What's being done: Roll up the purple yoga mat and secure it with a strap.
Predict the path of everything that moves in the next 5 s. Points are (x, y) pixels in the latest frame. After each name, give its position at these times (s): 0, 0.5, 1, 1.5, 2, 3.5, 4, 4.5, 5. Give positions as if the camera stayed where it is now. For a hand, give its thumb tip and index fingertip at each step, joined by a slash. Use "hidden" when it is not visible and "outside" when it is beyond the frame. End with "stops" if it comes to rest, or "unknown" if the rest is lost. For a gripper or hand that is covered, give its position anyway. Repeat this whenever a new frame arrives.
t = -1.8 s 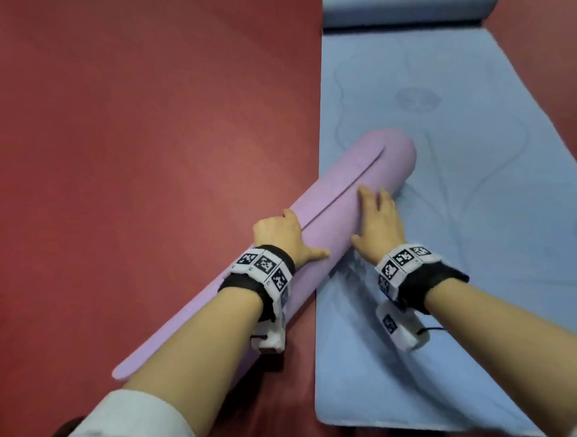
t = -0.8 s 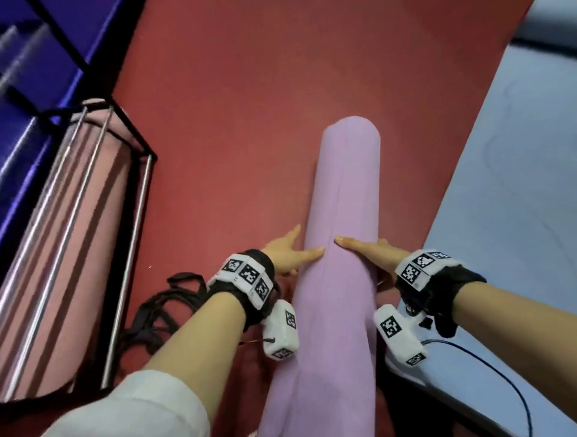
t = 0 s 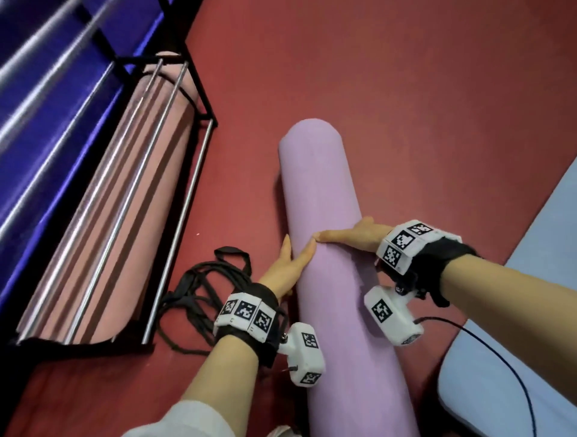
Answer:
rolled purple yoga mat: (335, 270) (336, 270) (334, 264) (339, 273) (342, 268) outside outside outside outside
black elastic loop strap: hidden hidden hidden (210, 195) (298, 187) outside hidden hidden hidden
left hand: (322, 235)/(295, 227) (248, 238)/(233, 252) (216, 257)/(222, 272) (248, 187)/(255, 186) (303, 202)/(303, 213) outside unknown
right hand: (316, 231)/(355, 229) (303, 213)/(356, 209) (307, 213)/(357, 208) (312, 212)/(357, 208) (325, 208)/(362, 208) outside outside outside outside

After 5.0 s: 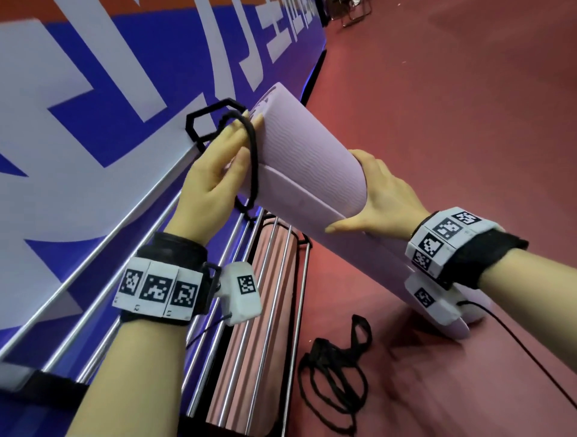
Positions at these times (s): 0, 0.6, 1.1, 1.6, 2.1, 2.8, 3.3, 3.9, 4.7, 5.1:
rolled purple yoga mat: (343, 212) (366, 126) (379, 43) (356, 48) (402, 3) (409, 60) (413, 77) (394, 65) (391, 107) (386, 157)
black elastic loop strap: (251, 158) (307, 124) (364, 49) (376, 38) (362, 38) (380, 49) (430, 143) (412, 122) (394, 120) (263, 207)
left hand: (246, 148)/(252, 119) (362, 106)/(303, 73) (440, 48)/(368, 38) (418, 8)/(347, 48) outside (338, 44)/(344, 57) (340, 84)/(353, 93) outside/(317, 52) (395, 133)/(347, 131) (395, 200)/(353, 176)
right hand: (325, 230)/(344, 153) (377, 139)/(384, 108) outside (462, 21)/(423, 25) (399, 13)/(377, 36) (419, 44)/outside (418, 22)/(418, 17) (459, 29)/(433, 53) (399, 108)/(428, 61) (409, 207)/(420, 154)

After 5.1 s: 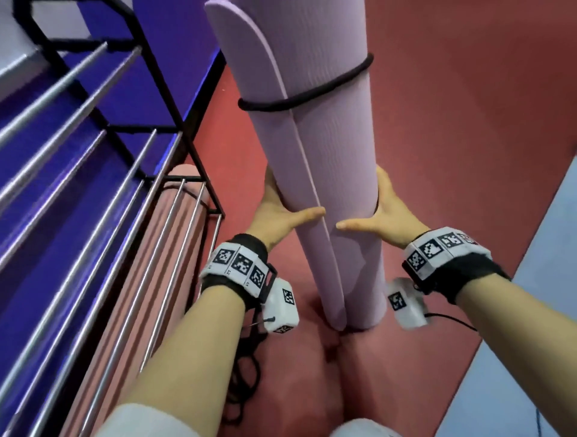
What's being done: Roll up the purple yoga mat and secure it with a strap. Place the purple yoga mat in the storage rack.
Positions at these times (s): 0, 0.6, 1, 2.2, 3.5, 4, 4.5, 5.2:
rolled purple yoga mat: (325, 158) (250, 262) (234, 305) (200, 338) (187, 335) (182, 330) (176, 322) (168, 313)
left hand: (324, 216)/(283, 168) (253, 290)/(218, 239) (233, 301)/(206, 268) (199, 355)/(170, 311) (175, 357)/(154, 318) (170, 340)/(150, 311) (180, 352)/(138, 302) (169, 348)/(134, 313)
right hand: (337, 228)/(361, 162) (258, 223)/(261, 231) (239, 280)/(250, 262) (195, 287)/(213, 276) (174, 294)/(202, 273) (174, 282)/(207, 264) (165, 264)/(195, 251) (173, 295)/(183, 293)

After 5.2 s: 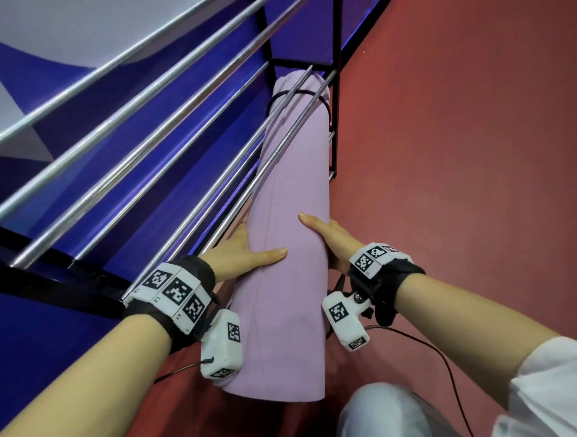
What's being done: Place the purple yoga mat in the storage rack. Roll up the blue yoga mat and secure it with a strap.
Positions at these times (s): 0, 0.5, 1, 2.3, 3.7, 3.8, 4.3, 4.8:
rolled purple yoga mat: (288, 230) (284, 219) (280, 207) (250, 181) (249, 181) (249, 181) hidden hidden
left hand: (293, 252)/(259, 221) (279, 250)/(244, 214) (271, 256)/(240, 213) (247, 248)/(239, 193) (367, 220)/(377, 179) (407, 228)/(417, 187) outside outside
right hand: (296, 216)/(299, 222) (293, 199)/(301, 210) (275, 241)/(279, 239) (230, 233)/(261, 231) (362, 231)/(387, 208) (402, 239)/(430, 219) outside outside

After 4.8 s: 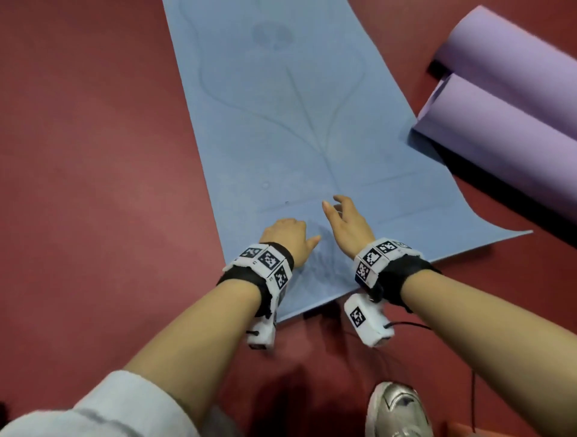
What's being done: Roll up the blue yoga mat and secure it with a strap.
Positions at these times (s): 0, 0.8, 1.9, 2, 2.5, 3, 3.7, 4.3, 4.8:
blue yoga mat: (311, 135) (333, 158) (272, 170) (267, 171) (268, 181) (268, 176) (268, 175) (268, 166) (267, 158)
left hand: (316, 233)/(299, 226) (346, 290)/(336, 287) (267, 273)/(253, 283) (264, 275)/(251, 286) (294, 298)/(275, 293) (289, 280)/(277, 284) (278, 257)/(263, 268) (280, 263)/(272, 231) (285, 246)/(268, 234)
right hand: (324, 202)/(332, 196) (353, 246)/(348, 253) (304, 291)/(311, 278) (299, 307)/(309, 280) (297, 299)/(302, 287) (304, 281)/(307, 274) (303, 309)/(304, 279) (303, 277)/(304, 246) (299, 241)/(300, 231)

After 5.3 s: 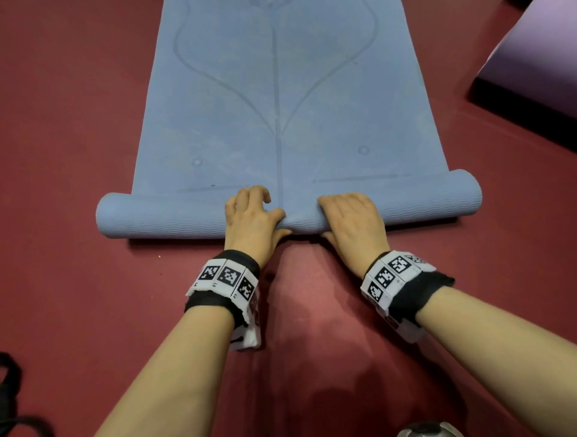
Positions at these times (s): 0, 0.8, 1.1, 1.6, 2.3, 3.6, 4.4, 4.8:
blue yoga mat: (284, 124) (283, 118) (282, 112) (284, 100) (285, 111) (290, 115) (290, 116) (289, 106)
left hand: (284, 237)/(275, 227) (271, 223)/(269, 182) (270, 203)/(267, 182) (266, 232)/(265, 186) (270, 227)/(265, 193) (289, 212)/(284, 186) (292, 214)/(278, 170) (286, 191)/(269, 167)
right hand: (329, 243)/(327, 208) (315, 216)/(323, 186) (322, 207)/(325, 181) (335, 210)/(329, 180) (323, 202)/(325, 184) (314, 215)/(320, 180) (316, 211)/(322, 172) (314, 210)/(317, 163)

